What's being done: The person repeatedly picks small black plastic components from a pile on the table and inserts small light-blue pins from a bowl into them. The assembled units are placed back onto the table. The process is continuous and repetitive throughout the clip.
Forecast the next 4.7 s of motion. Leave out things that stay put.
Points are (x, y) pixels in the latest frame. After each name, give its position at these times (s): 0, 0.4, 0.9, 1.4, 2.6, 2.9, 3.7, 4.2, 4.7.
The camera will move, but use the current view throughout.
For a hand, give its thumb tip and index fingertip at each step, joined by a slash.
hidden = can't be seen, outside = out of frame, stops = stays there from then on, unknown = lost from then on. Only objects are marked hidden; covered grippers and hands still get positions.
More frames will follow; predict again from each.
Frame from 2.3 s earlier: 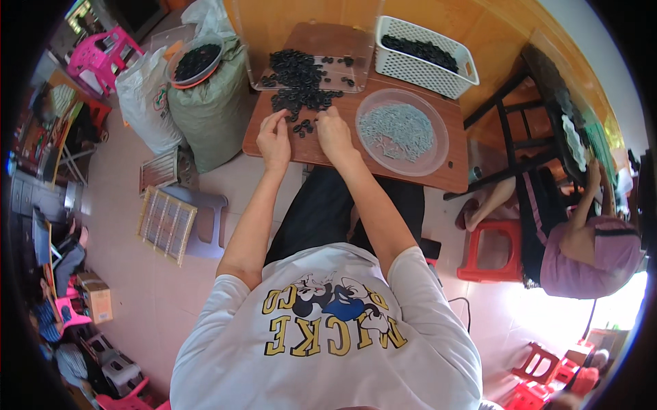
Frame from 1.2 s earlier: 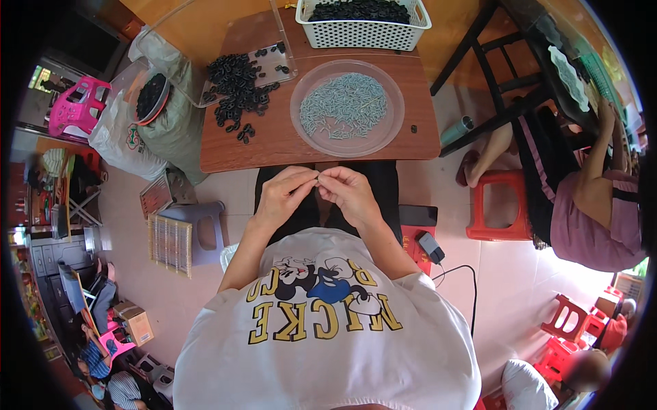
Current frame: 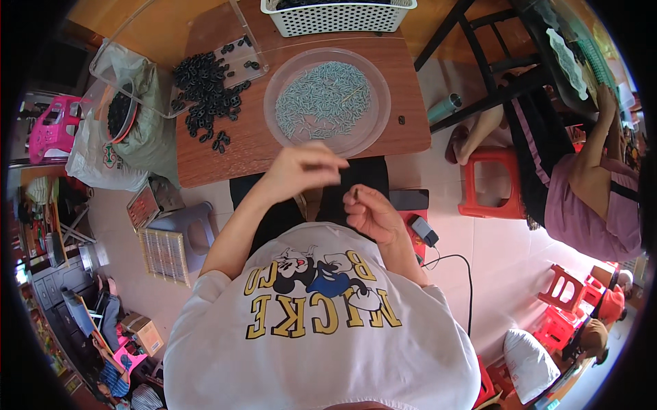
small black plastic piece: (355, 194) (372, 185) (364, 173) (304, 150) (289, 163) (291, 169) (280, 172) (272, 165) (257, 156)
small black plastic piece: hidden hidden hidden hidden hidden hidden hidden (212, 147) (244, 148)
small light-blue pin: hidden hidden hidden (294, 158) (287, 165) (284, 167) (277, 171) (270, 166) (254, 154)
left hand: (333, 177)/(340, 167) (331, 136)/(328, 133) (327, 131)/(328, 125) (277, 154)/(283, 148) (279, 166)/(280, 152) (281, 172)/(282, 154) (218, 145)/(212, 139) (216, 149)/(212, 142) (233, 155)/(237, 145)
right hand: (361, 191)/(354, 192) (379, 182)/(374, 183) (371, 171)/(366, 170) (309, 154)/(306, 143) (291, 169)/(291, 161) (292, 174)/(292, 166) (285, 175)/(284, 168) (276, 168)/(273, 157) (262, 157)/(260, 153)

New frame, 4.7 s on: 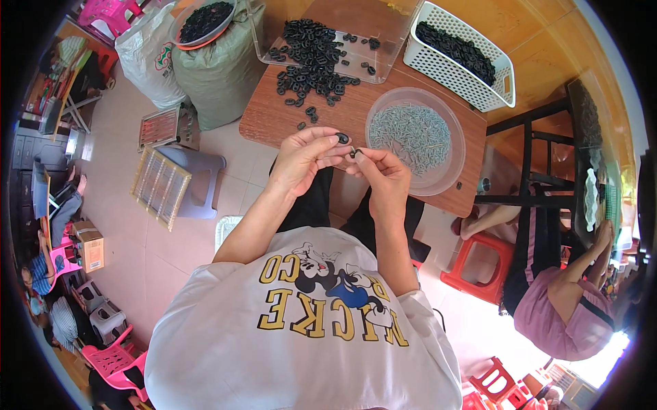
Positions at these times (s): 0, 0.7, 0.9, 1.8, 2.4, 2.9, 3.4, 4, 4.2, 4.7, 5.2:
small black plastic piece: (354, 153) (354, 159) (354, 161) (352, 167) (354, 165) (351, 164) (352, 165) (346, 165) (374, 151) hidden hidden
small black plastic piece: (342, 137) (354, 144) (352, 146) (348, 154) (351, 160) (351, 160) (351, 162) (346, 163) (374, 149) hidden hidden
small black plastic piece: (301, 125) (301, 125) (301, 125) (301, 125) (301, 125) (301, 125) (301, 125) (301, 125) (301, 125) (320, 148) (338, 169)
left hand: (330, 137)/(334, 131) (341, 147)/(346, 141) (344, 152)/(346, 144) (340, 156)/(345, 146) (344, 167)/(351, 154) (343, 175)/(349, 155) (341, 174)/(350, 157) (339, 173)/(344, 157) (318, 155)/(322, 141) (297, 127)/(293, 117) (328, 161)/(329, 158)
right hand: (360, 156)/(357, 152) (361, 161)/(359, 156) (362, 163)/(360, 159) (359, 167)/(358, 163) (354, 170)/(357, 152) (354, 171)/(356, 155) (354, 173)/(356, 157) (347, 172)/(349, 158) (382, 163)/(388, 148) (459, 96)/(474, 84) (345, 180)/(348, 170)

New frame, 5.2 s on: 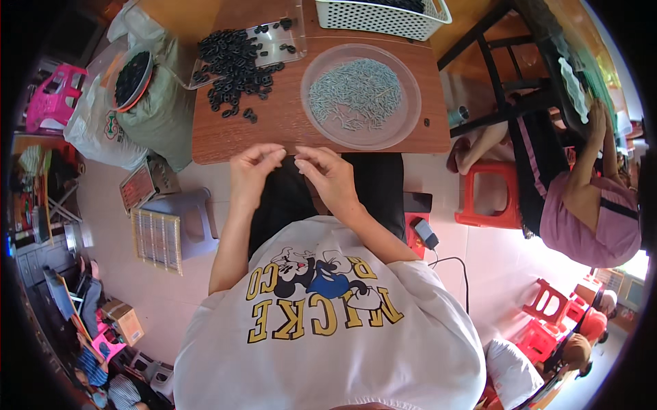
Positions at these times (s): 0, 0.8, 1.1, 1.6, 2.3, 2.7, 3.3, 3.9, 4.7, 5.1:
small black plastic piece: (294, 157) (417, 161) (416, 154) (361, 140) (332, 151) (332, 152) (326, 155) (313, 161) (318, 158) (314, 154)
small light-blue pin: hidden hidden hidden (350, 146) (328, 154) hidden hidden (311, 163) (315, 155) (311, 152)
left hand: (279, 153)/(280, 150) (364, 122)/(365, 118) (363, 121)/(364, 116) (335, 140)/(341, 134) (318, 149)/(325, 147) (323, 153)/(326, 149) (317, 155)/(315, 138) (299, 161)/(299, 144) (230, 119)/(224, 110) (230, 130)/(224, 123)
right hand: (301, 165)/(301, 153) (423, 163)/(421, 159) (419, 158)/(418, 151) (366, 146)/(366, 134) (337, 156)/(335, 146) (335, 156)/(334, 148) (332, 159)/(332, 152) (317, 164)/(317, 158) (324, 159)/(323, 151) (317, 156)/(315, 149)

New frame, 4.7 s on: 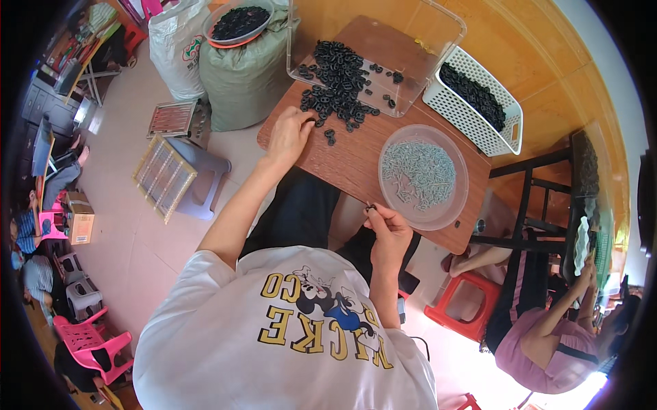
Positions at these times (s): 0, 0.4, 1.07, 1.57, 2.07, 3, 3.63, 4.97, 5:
small black plastic piece: (370, 208) (369, 203) (359, 190) (369, 188) (419, 204) (407, 206) (389, 187) (379, 189) (379, 189)
small black plastic piece: hidden (304, 129) (360, 166) (373, 170) (385, 130) (374, 126) (368, 145) (377, 178) (376, 176)
left hand: (313, 127)/(312, 116) (305, 135)/(304, 126) (359, 168)/(361, 165) (365, 175)/(368, 171) (366, 134)/(369, 124) (369, 129)/(376, 122) (358, 143)/(367, 136) (365, 175)/(371, 171) (364, 174)/(371, 170)
right hand: (373, 212)/(375, 205) (370, 207)/(372, 200) (365, 196)/(364, 189) (374, 192)/(374, 186) (423, 209)/(425, 203) (410, 211)/(412, 206) (392, 192)/(394, 185) (384, 192)/(383, 188) (384, 193)/(384, 188)

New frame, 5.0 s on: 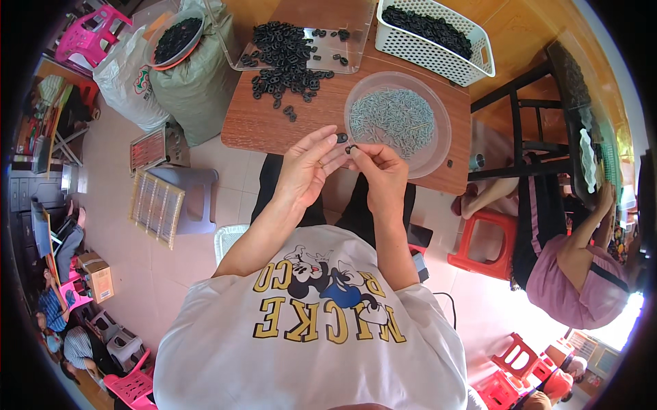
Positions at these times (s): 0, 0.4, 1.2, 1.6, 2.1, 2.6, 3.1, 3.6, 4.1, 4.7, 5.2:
small black plastic piece: (349, 150) (341, 150) (341, 154) (341, 157) (340, 158) (342, 156) (343, 158) (343, 160) (350, 163) (365, 165) (365, 161)
small black plastic piece: (341, 137) (340, 140) (336, 141) (336, 145) (340, 152) (341, 153) (342, 156) (342, 157) (348, 160) (364, 163) (364, 160)
left hand: (329, 139)/(335, 133) (328, 140)/(337, 134) (324, 144)/(329, 137) (325, 148)/(328, 140) (329, 153)/(333, 147) (336, 164)/(337, 150) (335, 170)/(339, 153) (336, 171)/(337, 153) (340, 173)/(340, 154) (356, 173)/(356, 157) (353, 162)/(357, 152)
right hand: (355, 152)/(354, 146) (347, 152)/(346, 140) (347, 156)/(347, 147) (347, 158)/(347, 151) (347, 158)/(348, 150) (345, 162)/(345, 145) (345, 166)/(345, 147) (347, 168)/(346, 148) (352, 172)/(352, 150) (368, 170)/(370, 152) (363, 172)/(368, 154)

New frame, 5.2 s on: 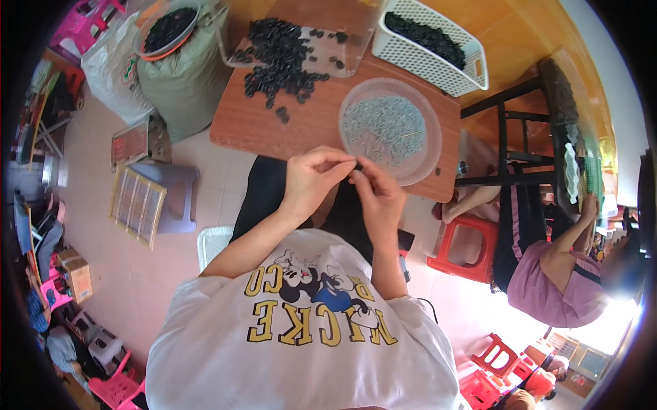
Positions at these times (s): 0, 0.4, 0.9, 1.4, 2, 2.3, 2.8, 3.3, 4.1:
small black plastic piece: (357, 166) (526, 56) hidden hidden hidden hidden hidden hidden hidden
small black plastic piece: (357, 165) (525, 52) hidden hidden hidden hidden hidden hidden hidden
small black plastic piece: hidden (282, 118) (282, 118) (283, 118) (289, 115) (290, 116) (322, 199) (350, 212) (354, 216)
left hand: (347, 167)/(350, 157) (317, 176)/(320, 165) (273, 119)/(271, 110) (275, 119)/(273, 112) (275, 117)/(274, 115) (277, 118)/(276, 107) (322, 138)/(323, 132) (375, 145)/(378, 141) (383, 148)/(387, 146)
right hand: (355, 176)/(361, 159) (510, 58)/(523, 51) (323, 145)/(322, 137) (289, 123)/(292, 117) (292, 121)/(297, 116) (296, 121)/(301, 116) (322, 205)/(322, 197) (352, 214)/(350, 208) (357, 217)/(357, 212)

